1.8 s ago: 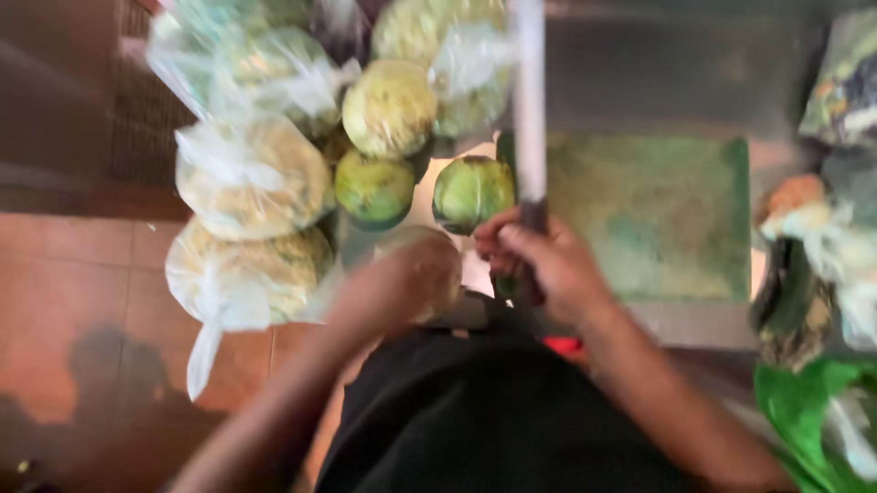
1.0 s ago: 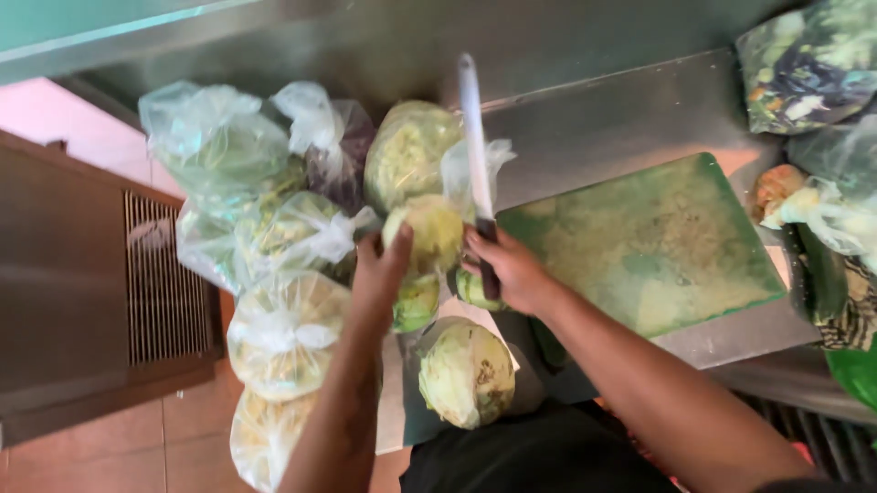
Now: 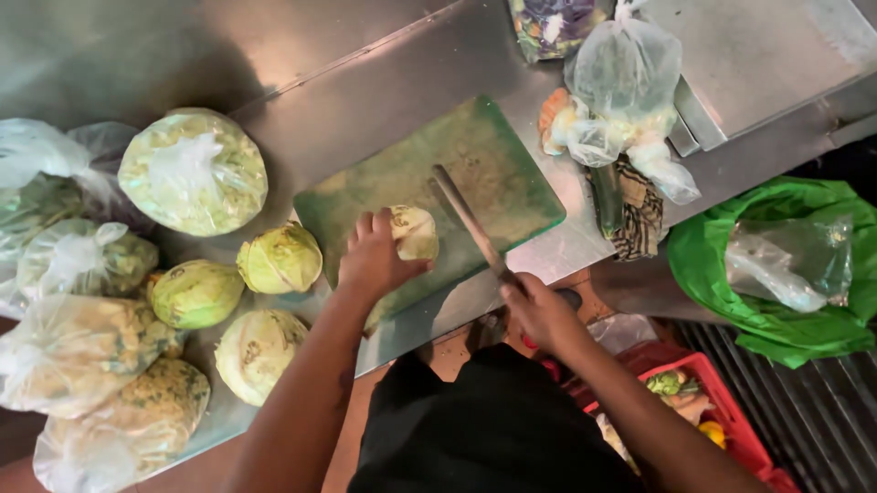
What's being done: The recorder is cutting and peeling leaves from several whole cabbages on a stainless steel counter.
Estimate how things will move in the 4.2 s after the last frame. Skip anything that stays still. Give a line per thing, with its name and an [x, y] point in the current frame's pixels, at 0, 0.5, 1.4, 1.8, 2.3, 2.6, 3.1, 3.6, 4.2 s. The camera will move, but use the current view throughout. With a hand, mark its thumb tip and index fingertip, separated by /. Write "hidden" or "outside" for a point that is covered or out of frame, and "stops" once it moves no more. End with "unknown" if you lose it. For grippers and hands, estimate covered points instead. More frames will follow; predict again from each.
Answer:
long knife with dark handle: [480, 238] [454, 239] [436, 251] [461, 286] [492, 219] [508, 234] [495, 204] stops
small pale cabbage: [407, 238] [407, 241] [393, 237] [399, 241] [372, 254] [394, 252] [391, 242] [373, 247] [369, 252]
left hand: [429, 270]/[387, 211] [428, 267]/[382, 208] [418, 271]/[380, 212] [422, 264]/[375, 212] [366, 238]/[352, 236] [423, 252]/[368, 213] [365, 262]/[350, 240] [380, 262]/[362, 228] [362, 262]/[346, 246]
right hand: [505, 291]/[509, 287] [473, 292]/[483, 285] [440, 286]/[456, 274] [485, 338]/[498, 334] [512, 258]/[524, 240] [517, 264]/[528, 248] [512, 247]/[521, 217] [382, 258]/[369, 220] [372, 241]/[351, 236]

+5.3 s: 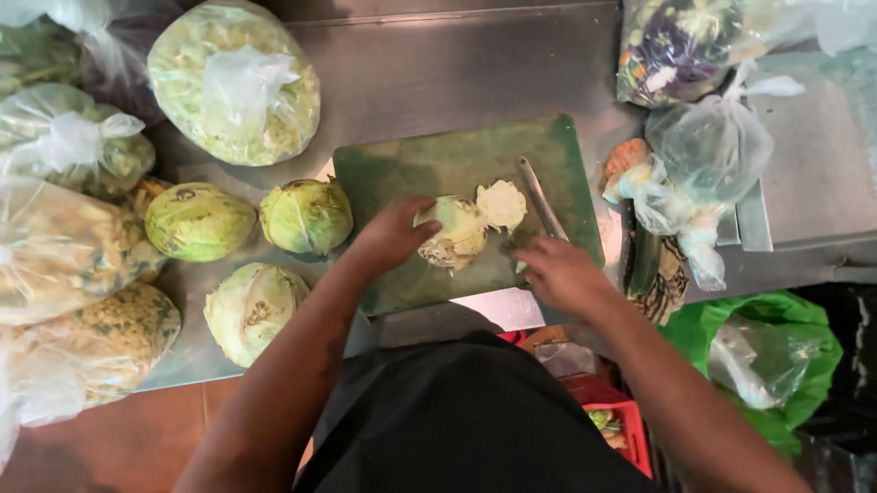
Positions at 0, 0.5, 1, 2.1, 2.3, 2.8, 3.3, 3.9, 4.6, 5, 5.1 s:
left hand: [436, 226]/[430, 202] [425, 226]/[421, 211] [435, 232]/[438, 223] [438, 258]/[431, 256] [441, 280]/[435, 275] [434, 278]/[427, 276] [434, 246]/[429, 230] [467, 234]/[445, 192] [462, 245]/[441, 198] [458, 243]/[455, 197] [458, 244]/[457, 199]
right hand: [538, 282]/[518, 262] [477, 246]/[470, 214] [479, 251]/[482, 242] [468, 261]/[473, 254] [482, 287]/[486, 279] [469, 253]/[487, 233] [511, 239]/[517, 238] [491, 218]/[493, 216] [511, 240]/[524, 234] [500, 222]/[513, 201] [489, 220]/[493, 210]

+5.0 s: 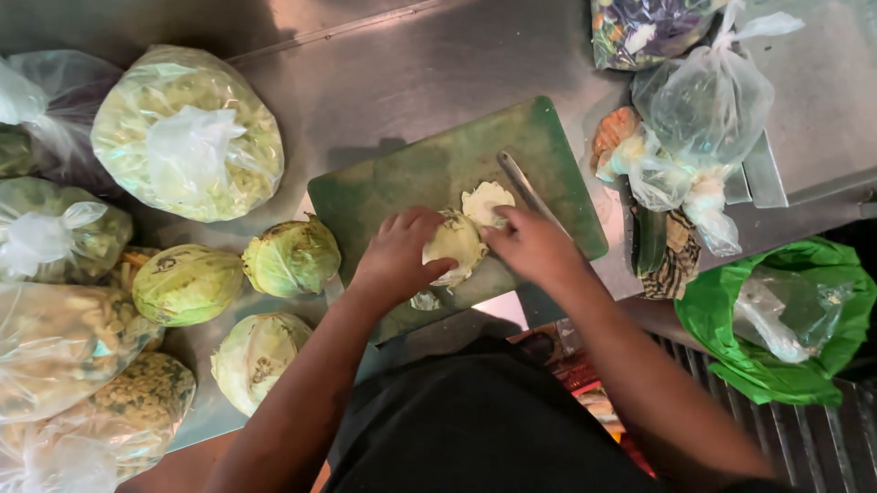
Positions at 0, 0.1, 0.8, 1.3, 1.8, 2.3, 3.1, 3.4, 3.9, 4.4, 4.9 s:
left hand: [451, 267]/[440, 220] [451, 268]/[443, 222] [451, 270]/[435, 241] [444, 270]/[427, 229] [442, 261]/[423, 229] [442, 270]/[425, 222] [429, 252]/[419, 224] [420, 257]/[410, 237] [416, 311]/[414, 293] [428, 295]/[425, 278] [466, 268]/[475, 248]
right hand: [492, 235]/[503, 208] [480, 234]/[484, 220] [490, 244]/[491, 223] [463, 262]/[470, 235] [471, 241]/[474, 226] [485, 243]/[491, 238] [492, 249]/[495, 244] [488, 254]/[489, 229] [465, 280]/[485, 232] [474, 263]/[488, 230] [490, 257]/[492, 250]

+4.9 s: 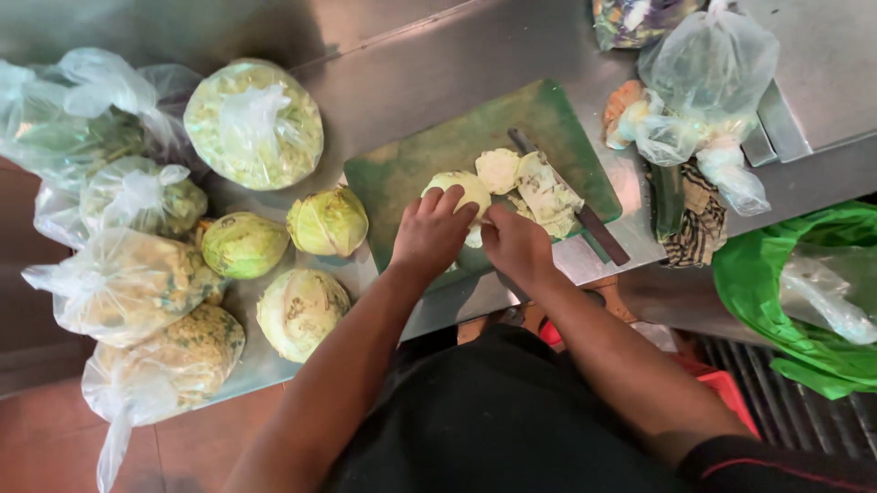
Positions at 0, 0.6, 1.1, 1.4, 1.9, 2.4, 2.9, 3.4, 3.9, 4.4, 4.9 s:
small pale cabbage: [456, 205] [471, 218] [458, 209] [449, 215] [452, 212] [441, 211] [432, 215] [437, 219] [432, 221] [436, 224] [447, 228]
large pale green cabbage leaf: hidden hidden hidden hidden hidden hidden hidden [457, 219] [429, 223] [380, 214] [389, 223]
left hand: [462, 231]/[470, 212] [460, 197]/[456, 197] [394, 215]/[391, 213] [414, 222]/[411, 211] [435, 235]/[440, 215] [383, 237]/[398, 226] [359, 255]/[367, 224] [431, 229]/[429, 209] [390, 232]/[387, 225] [390, 236]/[378, 208] [449, 264]/[426, 243]
right hand: [487, 224]/[490, 219] [501, 205]/[503, 197] [481, 205]/[490, 192] [470, 207]/[476, 206] [450, 235]/[457, 226] [454, 214]/[460, 207] [443, 231]/[441, 190] [435, 216]/[441, 185] [438, 237]/[453, 194] [501, 187]/[507, 169] [477, 243]/[490, 232]

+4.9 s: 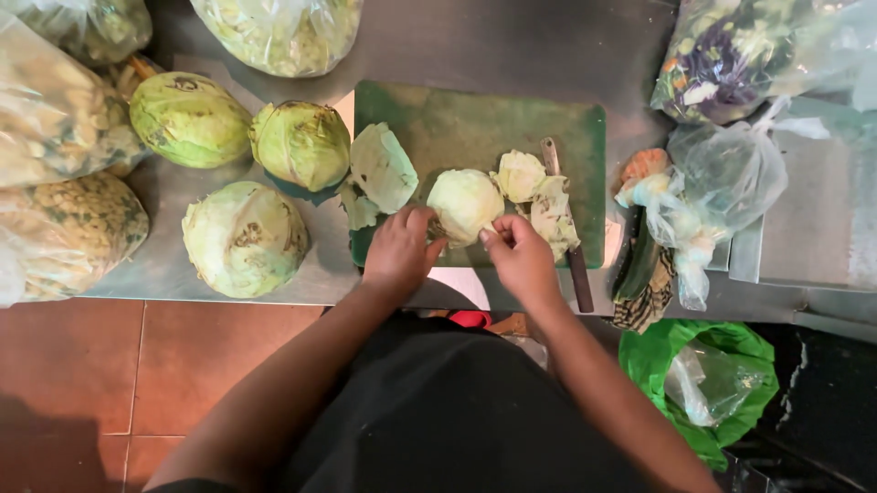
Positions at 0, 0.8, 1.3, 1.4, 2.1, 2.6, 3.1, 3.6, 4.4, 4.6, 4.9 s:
small pale cabbage: [465, 207] [465, 211] [462, 209] [462, 209] [466, 214] [462, 212] [469, 200] [472, 190] [467, 179] [461, 177] [455, 181]
left hand: [443, 242]/[430, 211] [465, 250]/[438, 236] [463, 251]/[455, 242] [461, 246]/[454, 241] [399, 214]/[393, 212] [422, 241]/[417, 233] [462, 207]/[471, 194] [521, 129]/[518, 120] [438, 175]/[445, 166] [451, 161]/[456, 149] [504, 135]/[508, 130]
right hand: [484, 234]/[498, 228] [493, 230]/[491, 237] [503, 213]/[498, 220] [512, 202]/[508, 214] [468, 238]/[474, 196] [480, 247]/[473, 236] [486, 205]/[493, 197] [495, 174]/[497, 164] [479, 201]/[498, 163] [478, 195]/[496, 159] [457, 175]/[495, 163]

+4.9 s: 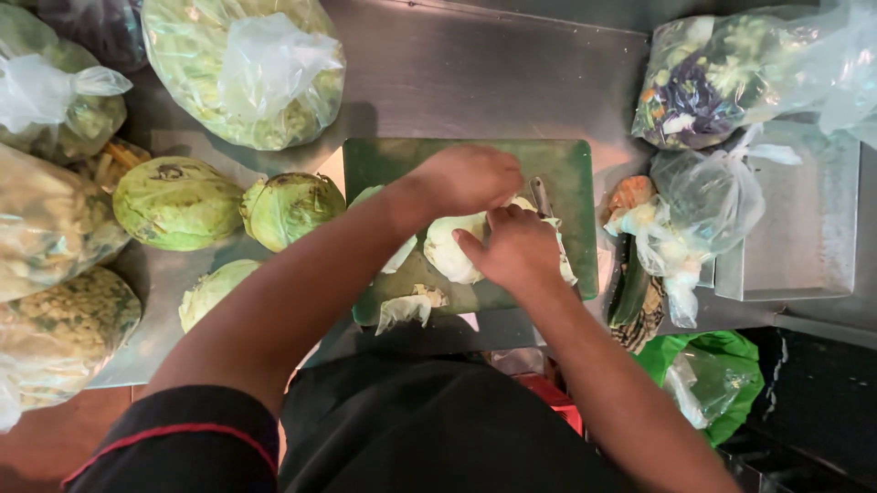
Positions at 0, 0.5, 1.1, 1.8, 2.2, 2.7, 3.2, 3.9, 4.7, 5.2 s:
small pale cabbage: [458, 246] [482, 253] [488, 248] [500, 258] [505, 259] [491, 250] [481, 252] [491, 255] [467, 263] [473, 243]
left hand: [502, 194]/[505, 188] [491, 217]/[492, 196] [487, 258]/[465, 226] [510, 261]/[505, 222] [506, 283]/[489, 226] [505, 280]/[500, 225] [498, 278]/[494, 221] [504, 284]/[499, 224] [452, 288]/[449, 234] [467, 254]/[450, 211]
right hand: [458, 237]/[494, 220] [528, 223]/[533, 230] [490, 282]/[515, 253] [538, 249]/[544, 255] [561, 247]/[569, 246] [501, 261]/[512, 257] [500, 262]/[491, 264] [518, 250]/[497, 267] [588, 255]/[571, 261] [494, 269]/[522, 223]

